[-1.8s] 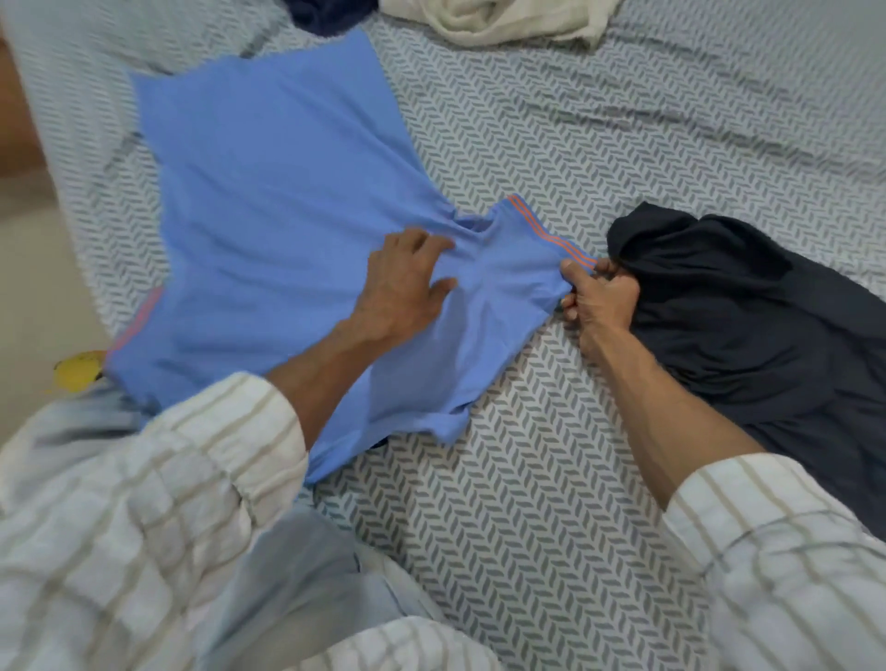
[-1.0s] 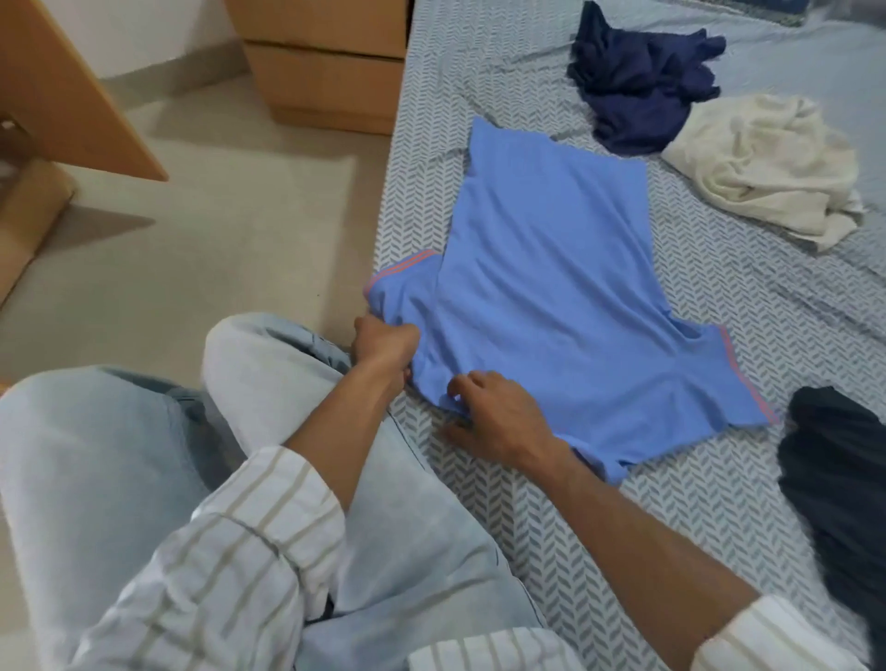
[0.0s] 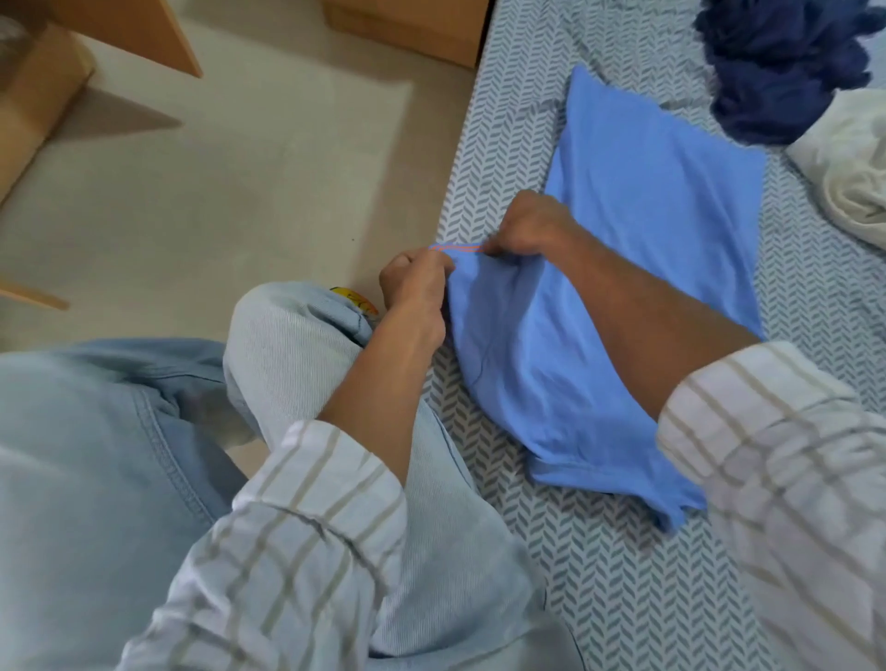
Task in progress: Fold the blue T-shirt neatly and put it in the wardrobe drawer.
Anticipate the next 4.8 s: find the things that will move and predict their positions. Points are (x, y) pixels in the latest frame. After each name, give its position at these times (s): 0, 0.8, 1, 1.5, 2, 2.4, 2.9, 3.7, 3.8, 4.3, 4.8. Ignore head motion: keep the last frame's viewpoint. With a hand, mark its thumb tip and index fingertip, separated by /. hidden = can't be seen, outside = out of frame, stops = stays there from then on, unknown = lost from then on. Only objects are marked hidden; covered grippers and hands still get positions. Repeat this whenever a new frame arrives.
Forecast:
light blue polo T-shirt: (616, 297) (631, 291) (634, 292) (634, 285) (636, 307) (643, 306) (666, 314) (690, 323) (691, 323) (677, 309) (681, 295)
left hand: (450, 274)/(450, 260) (441, 261)/(415, 256) (442, 281)/(432, 264) (418, 281)/(434, 254) (411, 269)/(420, 242) (439, 267)/(430, 263) (546, 291)/(552, 236) (568, 438)/(588, 414) (576, 449)/(593, 419) (553, 257)/(554, 256) (619, 118)/(582, 102)
right hand: (480, 254)/(510, 228) (499, 233)/(496, 216) (515, 227)/(510, 218) (483, 225)/(471, 226) (463, 384)/(475, 384) (464, 374)/(464, 374) (591, 261)/(554, 293) (666, 341)/(672, 349) (672, 355)/(671, 368) (592, 267)/(607, 275) (601, 279)/(634, 295)

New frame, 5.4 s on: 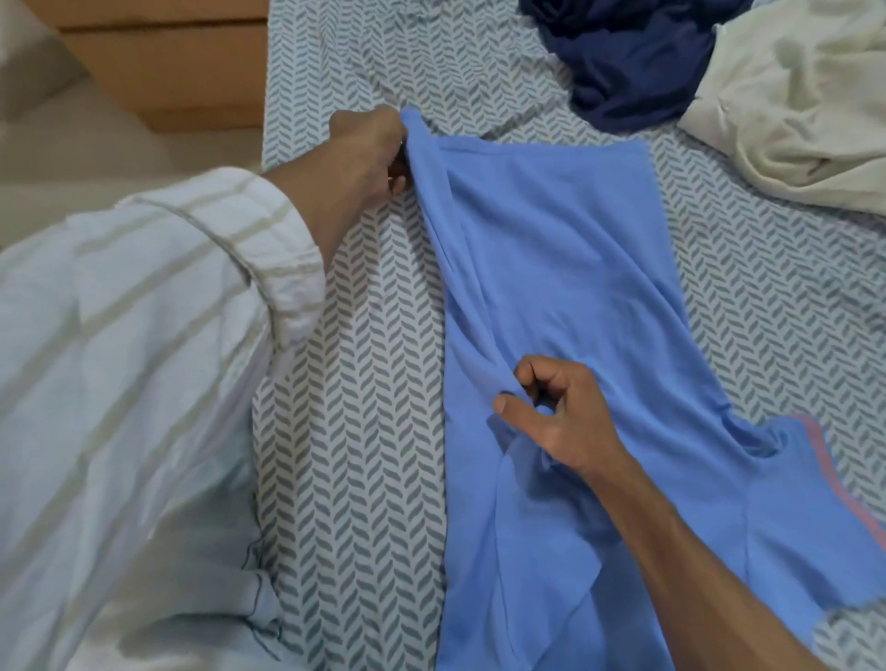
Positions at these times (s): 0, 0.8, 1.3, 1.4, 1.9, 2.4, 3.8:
light blue polo T-shirt: (602, 380) (590, 363) (588, 360) (592, 359) (599, 359) (604, 369) (613, 526)
left hand: (394, 137)/(392, 137) (379, 130)/(394, 143) (390, 118)/(392, 137) (406, 125)/(400, 142) (500, 67)/(483, 84) (510, 90)/(471, 64) outside
right hand: (499, 397)/(541, 404) (489, 401)/(503, 407) (493, 400)/(507, 408) (492, 400)/(508, 408) (567, 389)/(571, 409) (557, 406)/(566, 413) (605, 599)/(618, 602)

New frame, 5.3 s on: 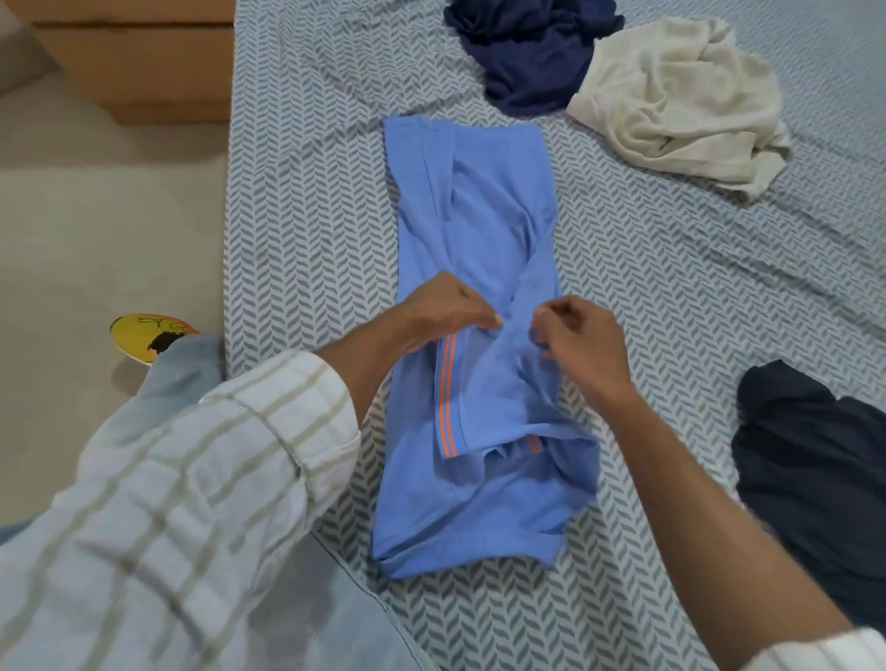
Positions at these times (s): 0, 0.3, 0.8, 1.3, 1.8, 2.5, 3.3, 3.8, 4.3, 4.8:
light blue polo T-shirt: (485, 353) (481, 348) (480, 346) (484, 344) (476, 339) (473, 362) (476, 374) (471, 344) (474, 305) (475, 275)
left hand: (501, 322)/(488, 326) (476, 318)/(474, 314) (515, 312)/(501, 325) (486, 326)/(472, 318) (475, 325)/(463, 315) (470, 339)/(456, 343) (436, 386)/(408, 359) (406, 207)/(390, 221) (416, 116)/(407, 115) (418, 111)/(414, 100)
right hand: (539, 315)/(533, 324) (535, 228)/(538, 245) (509, 152)/(549, 154) (516, 124)/(533, 125) (470, 127)/(472, 115) (504, 430)/(515, 357) (557, 485)/(524, 442) (484, 194)/(507, 212) (497, 126)/(506, 125) (496, 133)/(499, 123)

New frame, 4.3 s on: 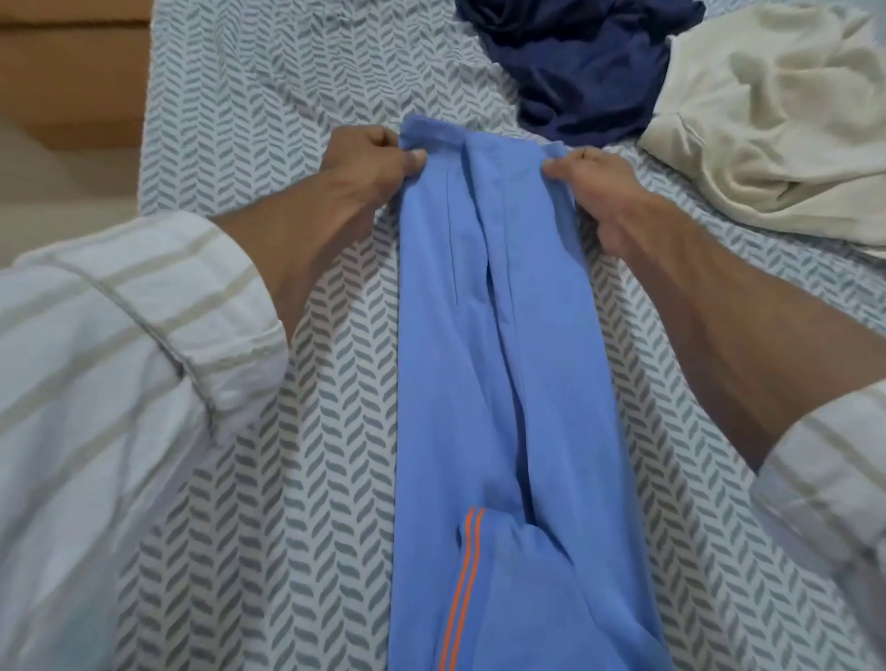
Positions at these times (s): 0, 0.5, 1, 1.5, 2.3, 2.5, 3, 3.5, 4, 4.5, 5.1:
light blue polo T-shirt: (509, 429) (517, 407) (531, 569) (523, 537) (528, 562) (553, 648) outside outside outside outside outside
left hand: (421, 159)/(407, 160) (427, 161)/(419, 143) (418, 406)/(426, 397) (434, 293)/(402, 319) (438, 296)/(420, 289) (477, 359)/(462, 303) outside (433, 643)/outside (431, 584)/(374, 670) outside outside
right hand: (540, 168)/(553, 167) (546, 187)/(548, 171) (633, 401)/(613, 378) (567, 297)/(599, 325) (579, 318)/(598, 302) (657, 360)/(689, 289) outside (695, 607)/(717, 618) (671, 562)/(700, 617) outside outside

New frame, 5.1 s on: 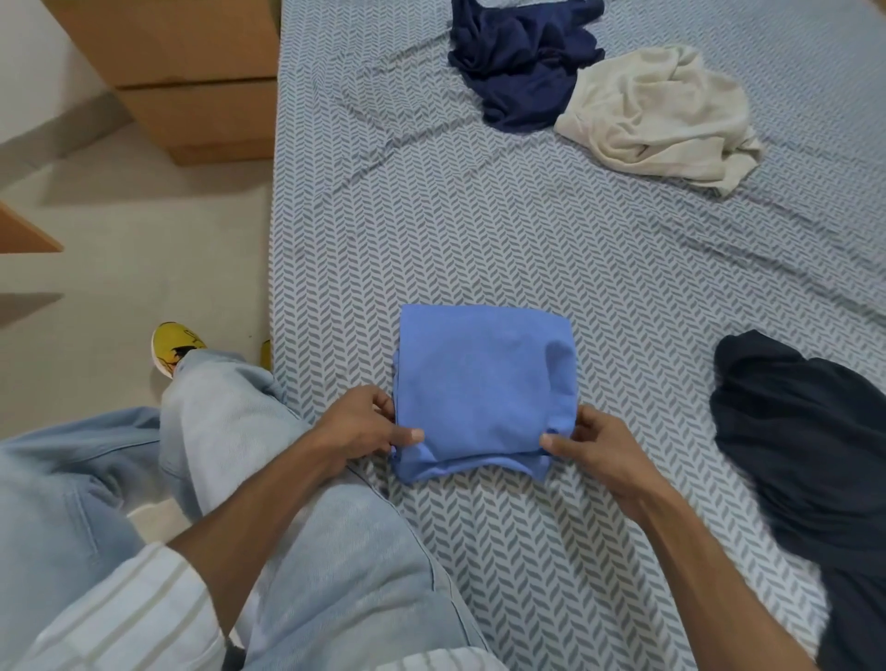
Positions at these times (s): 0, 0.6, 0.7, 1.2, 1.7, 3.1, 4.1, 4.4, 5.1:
light blue polo T-shirt: (483, 390) (486, 388) (486, 388) (486, 390) (485, 388) (486, 392) (452, 390) (451, 392) (450, 402)
left hand: (417, 440)/(393, 421) (390, 448)/(386, 423) (397, 452)/(388, 425) (395, 456)/(386, 431) (395, 420)/(381, 409) (433, 365)/(402, 381) (351, 432)/(380, 420) (393, 467)/(386, 444) (369, 320)/(393, 307)
right hand: (538, 436)/(541, 421) (577, 443)/(559, 426) (562, 444)/(551, 424) (574, 448)/(568, 440) (570, 420)/(566, 416) (519, 359)/(546, 367) (500, 432)/(495, 412) (526, 443)/(514, 421) (420, 369)/(416, 355)

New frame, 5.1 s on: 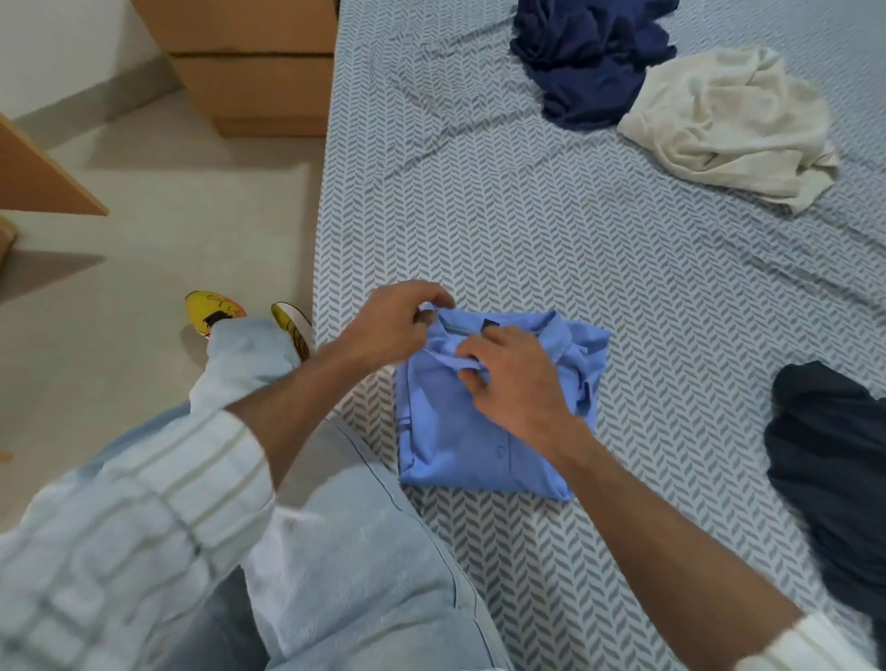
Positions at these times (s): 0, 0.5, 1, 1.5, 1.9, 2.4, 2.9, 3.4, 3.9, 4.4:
light blue polo T-shirt: (496, 408) (492, 407) (495, 405) (496, 407) (496, 405) (496, 397) (502, 390) (500, 392) (501, 394) (495, 398)
left hand: (419, 315)/(444, 304) (420, 324)/(435, 322) (446, 343)/(448, 346) (508, 374)/(490, 361) (551, 338)/(522, 348) (545, 319)/(539, 333) (428, 342)/(406, 327) (435, 425)/(414, 433) (441, 437)/(430, 423) (416, 358)/(392, 356)
right hand: (467, 370)/(465, 356) (444, 344)/(461, 340) (543, 334)/(507, 328) (545, 319)/(534, 326) (586, 350)/(590, 364) (580, 344)/(573, 346) (576, 359)/(589, 397) (550, 417)/(547, 402) (528, 442)/(531, 411) (581, 362)/(600, 367)

